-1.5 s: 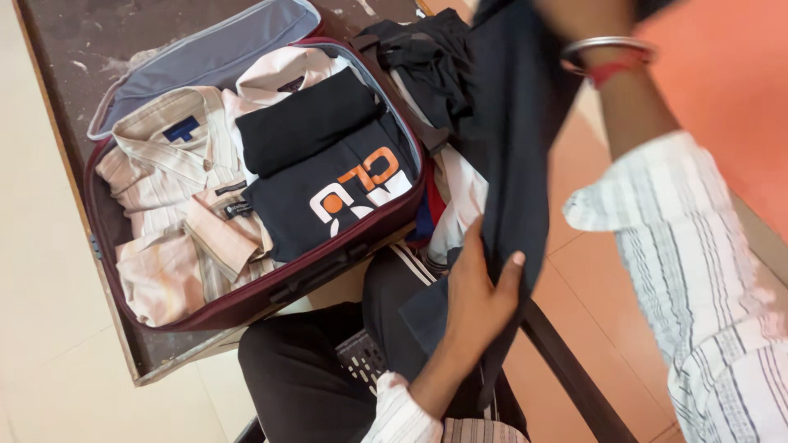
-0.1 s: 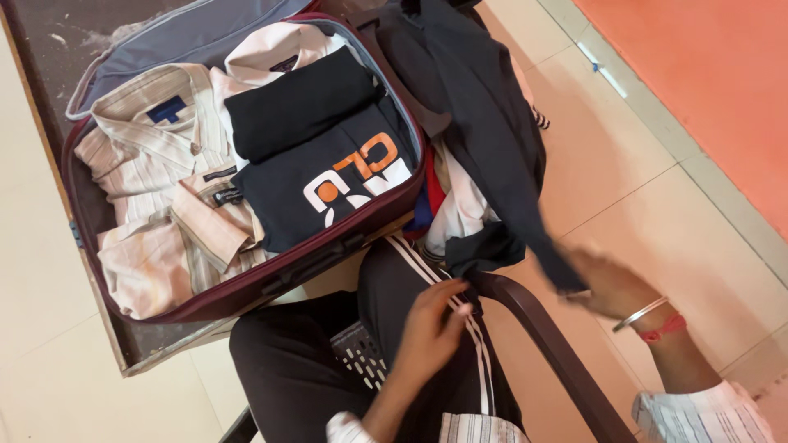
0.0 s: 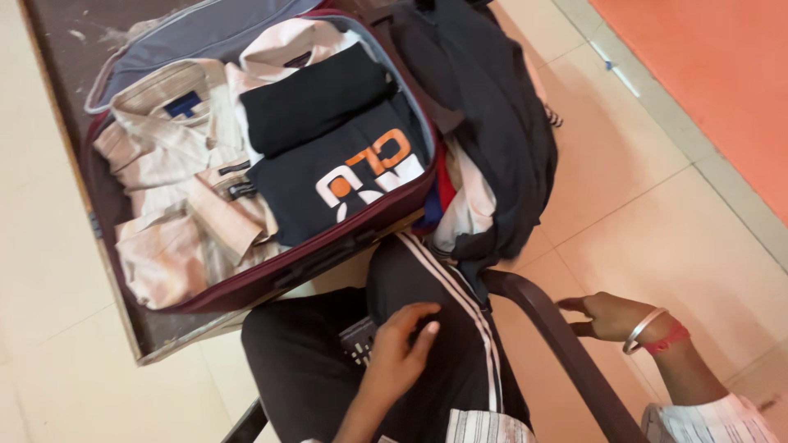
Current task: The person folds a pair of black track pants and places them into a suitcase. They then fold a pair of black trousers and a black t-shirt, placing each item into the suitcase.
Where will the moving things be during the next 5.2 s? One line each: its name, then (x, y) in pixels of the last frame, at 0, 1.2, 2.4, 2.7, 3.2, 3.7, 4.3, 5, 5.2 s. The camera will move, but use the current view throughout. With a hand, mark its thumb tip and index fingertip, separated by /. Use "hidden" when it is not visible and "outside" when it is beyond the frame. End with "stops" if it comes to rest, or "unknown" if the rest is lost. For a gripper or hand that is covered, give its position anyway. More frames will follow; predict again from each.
black long-sleeved t-shirt: (315, 100) (315, 100) (326, 97) (321, 96) (309, 166) (310, 260) (320, 241) (324, 251) (324, 251)
left hand: (434, 324)/(434, 306) (344, 361)/(344, 347) (321, 129)/(306, 95) (301, 125)/(302, 109) (253, 214)/(249, 177) (292, 331)/(277, 302) (285, 311)/(234, 284) (286, 313)/(237, 286) (279, 312)/(221, 287)
right hand: (565, 326)/(555, 293) (405, 350)/(388, 329) (395, 352)/(380, 331) (391, 352)/(376, 330) (344, 313)/(339, 280) (357, 260)/(333, 270) (369, 252)/(356, 242) (372, 256)/(358, 275) (370, 256)/(347, 279)

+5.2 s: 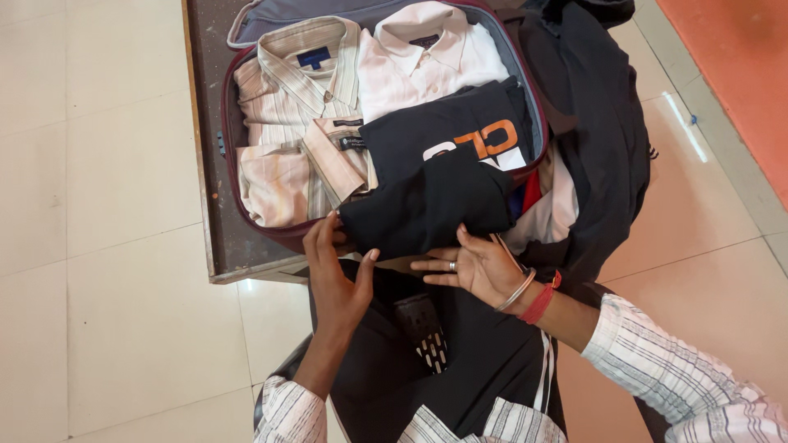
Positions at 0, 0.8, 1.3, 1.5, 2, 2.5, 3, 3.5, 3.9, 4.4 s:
black long-sleeved t-shirt: (427, 206) (435, 211) (426, 229) (422, 230) (431, 242) (427, 230) (443, 248) (458, 251) (458, 250) (429, 250)
left hand: (374, 249)/(335, 212) (395, 251)/(392, 232) (456, 330)/(471, 317) (459, 334)/(469, 318) (396, 269)/(377, 221) (443, 304)/(444, 276) (469, 336)/(481, 317) (428, 291)/(402, 239) (422, 291)/(401, 264) (381, 269)/(370, 260)
right hand: (461, 223)/(428, 242) (454, 228)/(417, 246) (466, 228)/(438, 217) (472, 223)/(444, 216) (459, 236)/(432, 224) (473, 231)/(448, 232) (477, 235)/(451, 242) (478, 243)/(459, 253) (473, 248)/(460, 262) (470, 243)/(486, 242)

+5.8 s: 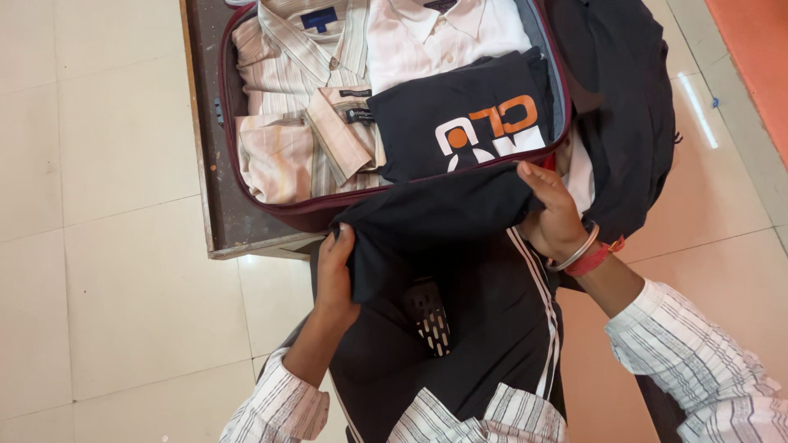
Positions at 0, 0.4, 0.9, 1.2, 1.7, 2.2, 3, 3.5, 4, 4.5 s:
black long-sleeved t-shirt: (431, 219) (412, 246) (425, 212) (442, 215) (442, 242) (446, 284) (413, 174) (416, 142) (418, 142) (436, 197)
left hand: (346, 224)/(367, 216) (336, 224)/(328, 206) (340, 225)/(332, 242) (369, 235)/(357, 264) (345, 285)/(333, 281) (357, 367)/(348, 294) (317, 181)/(304, 171) (380, 252)/(351, 234) (359, 228)/(361, 231) (358, 277)/(355, 242)
right hand: (527, 166)/(504, 175) (493, 266)/(463, 221) (504, 186)/(489, 183) (523, 166)/(512, 171) (528, 210)/(532, 199) (556, 245)/(556, 230) (521, 149)/(518, 130) (477, 232)/(497, 199) (505, 191)/(503, 199) (528, 236)/(520, 209)

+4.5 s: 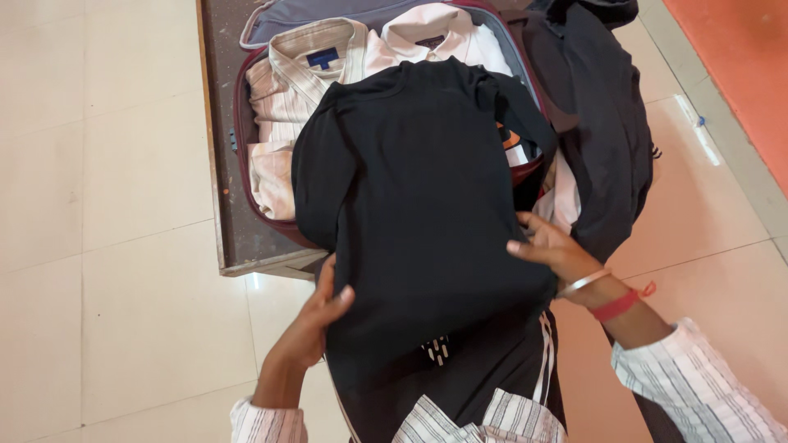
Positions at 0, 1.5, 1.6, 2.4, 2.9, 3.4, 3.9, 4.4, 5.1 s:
black long-sleeved t-shirt: (425, 209) (428, 220) (424, 214) (440, 202) (433, 204) (428, 212) (414, 203) (402, 177) (422, 168)
left hand: (350, 288)/(348, 255) (261, 268)/(256, 255) (311, 262)/(316, 254) (427, 300)/(433, 294) (406, 269)/(412, 258) (290, 202)/(268, 178) (238, 194)/(225, 192) (160, 127)/(145, 110) (371, 299)/(358, 268)
right hand: (515, 244)/(507, 219) (523, 243)/(529, 216) (536, 213)/(550, 188) (711, 160)/(730, 152) (645, 167)/(658, 153) (514, 133)/(522, 97) (585, 105)/(586, 99) (635, 27)/(641, 30) (504, 310)/(493, 256)

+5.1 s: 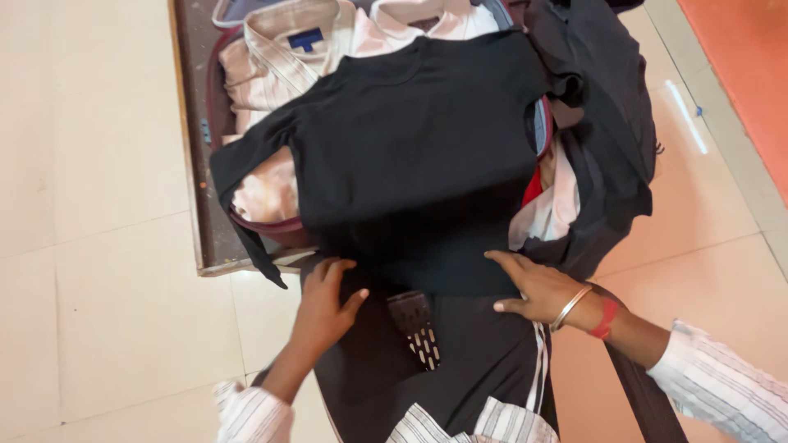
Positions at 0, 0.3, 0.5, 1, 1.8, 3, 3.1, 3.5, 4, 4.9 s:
black long-sleeved t-shirt: (419, 160) (415, 163) (416, 166) (411, 179) (421, 217) (414, 215) (415, 214) (412, 211) (416, 209) (421, 194)
left hand: (364, 294)/(351, 262) (373, 309)/(368, 282) (377, 309)/(367, 284) (358, 305)/(354, 294) (246, 239)/(267, 242) (195, 193)/(234, 195) (193, 183)/(227, 186) (129, 185)/(118, 187) (292, 247)/(278, 235) (421, 253)/(425, 233)
right hand: (499, 307)/(489, 252) (502, 284)/(498, 266) (504, 283)/(502, 273) (544, 307)/(534, 297) (530, 358)/(520, 348) (504, 330)/(499, 319) (504, 330)/(499, 319) (505, 326)/(502, 317) (567, 151)/(568, 124) (626, 61)/(631, 70)

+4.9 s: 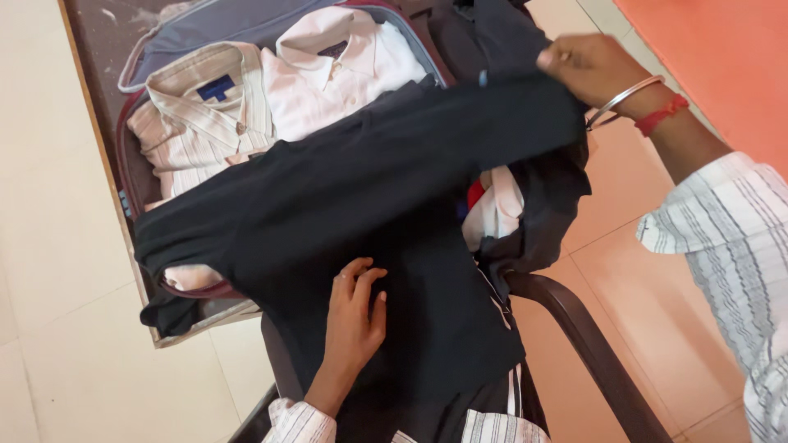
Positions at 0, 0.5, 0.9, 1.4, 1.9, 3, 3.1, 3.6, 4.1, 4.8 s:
black long-sleeved t-shirt: (376, 228) (373, 237) (375, 253) (373, 253) (381, 281) (416, 322) (418, 322) (437, 378) (544, 360) (564, 114)
left hand: (381, 292)/(381, 271) (340, 283)/(338, 266) (221, 216)/(193, 191) (201, 219)/(181, 207) (177, 324)/(171, 320) (344, 398)/(334, 333) (343, 386)/(334, 336) outside/(381, 441) (423, 413)/(435, 406) (444, 7)/outside
right hand: (544, 64)/(553, 70) (598, 61)/(618, 44) (463, 138)/(458, 99) (437, 127)/(444, 113) (499, 209)/(504, 211) (481, 335)/(444, 273) (480, 330)/(449, 274) (520, 418)/(491, 380) (664, 356)/(660, 334) (612, 160)/(618, 111)

